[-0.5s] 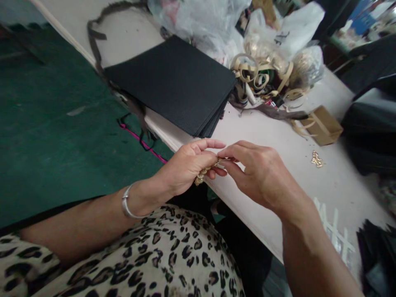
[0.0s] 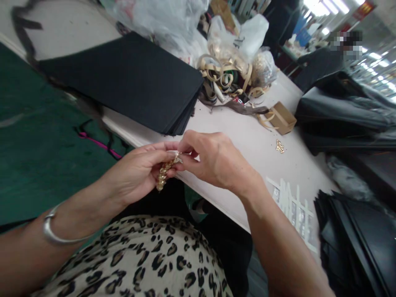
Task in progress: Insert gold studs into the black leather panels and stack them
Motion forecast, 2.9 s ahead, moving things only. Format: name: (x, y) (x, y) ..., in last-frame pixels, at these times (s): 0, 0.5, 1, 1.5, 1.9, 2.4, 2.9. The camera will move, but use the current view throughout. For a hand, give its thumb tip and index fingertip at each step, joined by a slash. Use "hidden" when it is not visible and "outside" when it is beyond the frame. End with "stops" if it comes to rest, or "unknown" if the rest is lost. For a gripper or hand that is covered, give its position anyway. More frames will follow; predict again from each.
black leather panel: (133, 83) (133, 83) (121, 83) (152, 136) (195, 175) (196, 173) (211, 157)
bunch of gold studs: (165, 172) (138, 183) (108, 165) hidden hidden hidden hidden
small gold stud: (178, 157) (193, 144) (194, 153) (196, 162) (197, 170) (195, 167) (206, 160)
left hand: (180, 157)/(185, 149) (154, 149)/(158, 152) (108, 118)/(120, 125) (145, 141)/(150, 150) (180, 173)/(179, 180) (182, 168)/(175, 179) (200, 163)/(196, 175)
right hand: (185, 154)/(184, 154) (193, 145)/(192, 143) (156, 88)/(148, 90) (184, 144)/(183, 144) (195, 168)/(196, 170) (194, 165)/(195, 168) (210, 161)/(209, 163)

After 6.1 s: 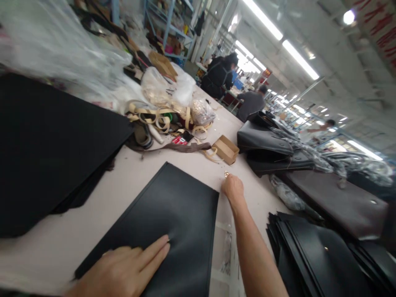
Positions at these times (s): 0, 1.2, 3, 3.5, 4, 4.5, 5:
black leather panel: (167, 235) (174, 230) hidden (313, 259) (332, 278) stops
bunch of gold studs: hidden (118, 255) hidden hidden outside (142, 296) outside
left hand: (136, 288)/(169, 249) outside/(166, 257) unknown
right hand: (229, 181)/(229, 180) (173, 242)/(169, 250) unknown

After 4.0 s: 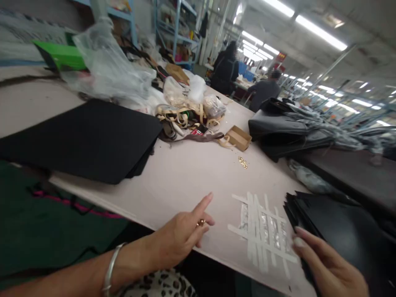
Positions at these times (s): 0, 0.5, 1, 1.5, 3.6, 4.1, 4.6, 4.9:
black leather panel: (93, 139) (93, 139) (93, 139) (91, 164) (200, 198) (201, 198) (201, 199) (198, 201)
bunch of gold studs: (200, 223) (184, 220) (83, 244) hidden hidden hidden hidden hidden
small gold stud: hidden hidden (138, 152) hidden hidden hidden (201, 206) (201, 206)
left hand: (205, 224)/(212, 193) (181, 227)/(195, 189) (109, 193)/(125, 193) (69, 179)/(83, 187) (177, 224)/(202, 205) unknown
right hand: (283, 243)/(281, 232) (192, 221)/(181, 222) (144, 153)/(140, 154) (124, 165)/(120, 170) (228, 189)/(224, 182) (248, 168)/(245, 169) (249, 169)/(251, 169) (236, 175)/(236, 176)

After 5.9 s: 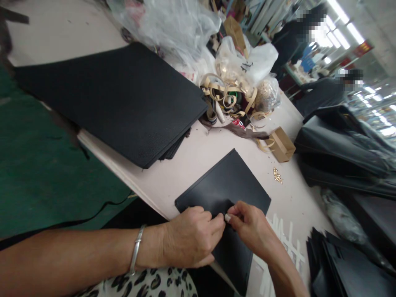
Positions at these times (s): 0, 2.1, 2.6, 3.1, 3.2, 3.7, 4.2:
black leather panel: (226, 210) hidden outside outside stops
bunch of gold studs: hidden hidden hidden hidden (233, 229) (194, 224) (194, 214)

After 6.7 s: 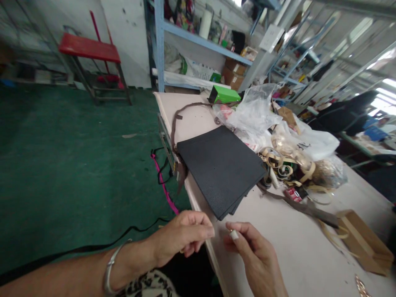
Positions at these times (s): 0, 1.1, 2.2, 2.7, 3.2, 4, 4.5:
black leather panel: (222, 167) outside outside (262, 284) (267, 283) (275, 293) (274, 293)
small gold stud: (230, 231) outside hidden hidden hidden outside hidden
left hand: (216, 231)/(210, 238) outside outside outside outside outside outside
right hand: (234, 231)/(228, 231) outside unknown

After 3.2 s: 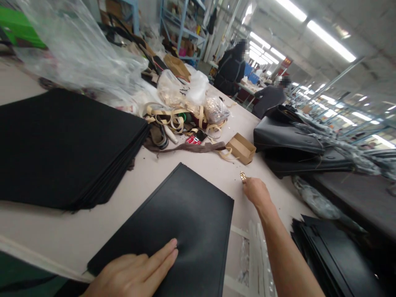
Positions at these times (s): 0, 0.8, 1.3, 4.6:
black leather panel: (176, 235) (172, 242) (170, 243) hidden
left hand: outside/(176, 256) outside/(176, 262) outside/(175, 265) outside/(10, 216)
right hand: (247, 184)/(244, 185) (186, 243)/(188, 246) (178, 248)/(177, 255) unknown

